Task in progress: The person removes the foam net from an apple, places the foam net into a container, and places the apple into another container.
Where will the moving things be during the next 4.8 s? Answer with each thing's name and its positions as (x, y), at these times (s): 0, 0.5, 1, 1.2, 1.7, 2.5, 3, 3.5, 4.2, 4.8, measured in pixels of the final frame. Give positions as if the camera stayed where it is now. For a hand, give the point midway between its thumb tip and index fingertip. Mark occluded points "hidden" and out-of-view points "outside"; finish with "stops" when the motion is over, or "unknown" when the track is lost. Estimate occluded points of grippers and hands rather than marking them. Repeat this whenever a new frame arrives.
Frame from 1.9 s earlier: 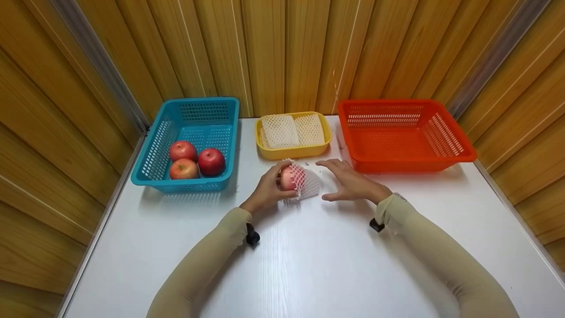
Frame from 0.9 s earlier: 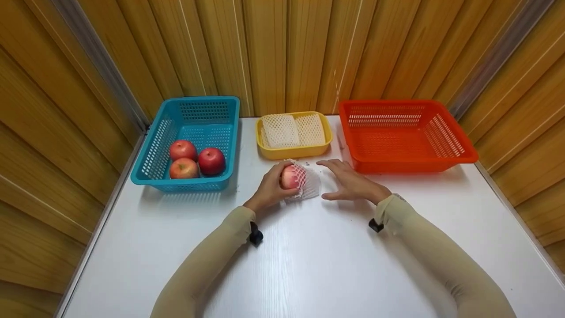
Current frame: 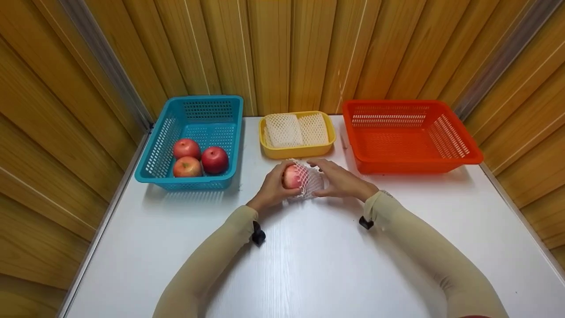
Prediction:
red apple: (296, 177) (296, 177) (295, 177) (292, 178) (281, 179) (270, 183) stops
white foam net: (308, 179) (308, 179) (306, 180) (306, 180) (304, 180) (301, 171) (303, 156) (305, 139) (310, 114) (312, 119)
left hand: (304, 179) (304, 179) (303, 180) (300, 179) (289, 180) (279, 184) stops
right hand: (314, 181) (312, 182) (313, 177) (314, 176) (315, 174) (315, 162) (319, 149) (319, 130) (322, 114) (323, 120)

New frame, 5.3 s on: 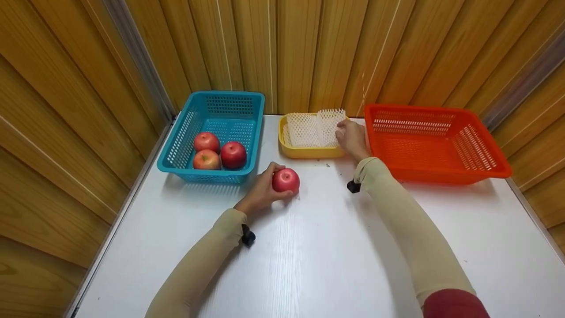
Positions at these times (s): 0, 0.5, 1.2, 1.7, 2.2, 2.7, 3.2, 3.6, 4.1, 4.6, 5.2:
red apple: (286, 181) (286, 181) (286, 181) (286, 181) (287, 181) (288, 178) (283, 169) (268, 147) (249, 136) (242, 124) (234, 125)
left hand: (295, 183) (295, 183) (295, 183) (295, 183) (296, 183) (299, 179) (295, 170) (280, 148) (261, 135) (251, 124) (243, 122)
right hand: (342, 131) (339, 130) (317, 134) (315, 140) (315, 138) (314, 136) (303, 140) (294, 142) (281, 149) (270, 155) (257, 160)

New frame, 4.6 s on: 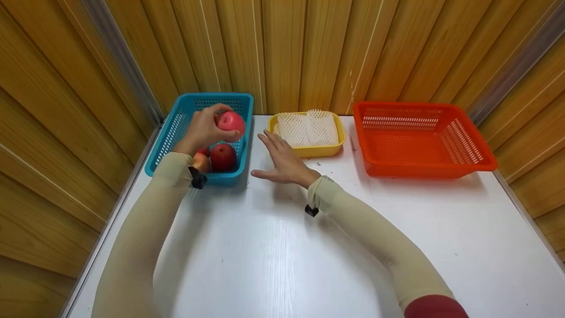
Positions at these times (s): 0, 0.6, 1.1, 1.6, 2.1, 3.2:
red apple: (230, 125) (223, 127) (219, 126) (223, 129) (228, 132) (229, 140)
left hand: (239, 125) (232, 123) (228, 123) (232, 127) (236, 131) (236, 140)
right hand: (260, 156) (247, 162) (243, 160) (241, 163) stops

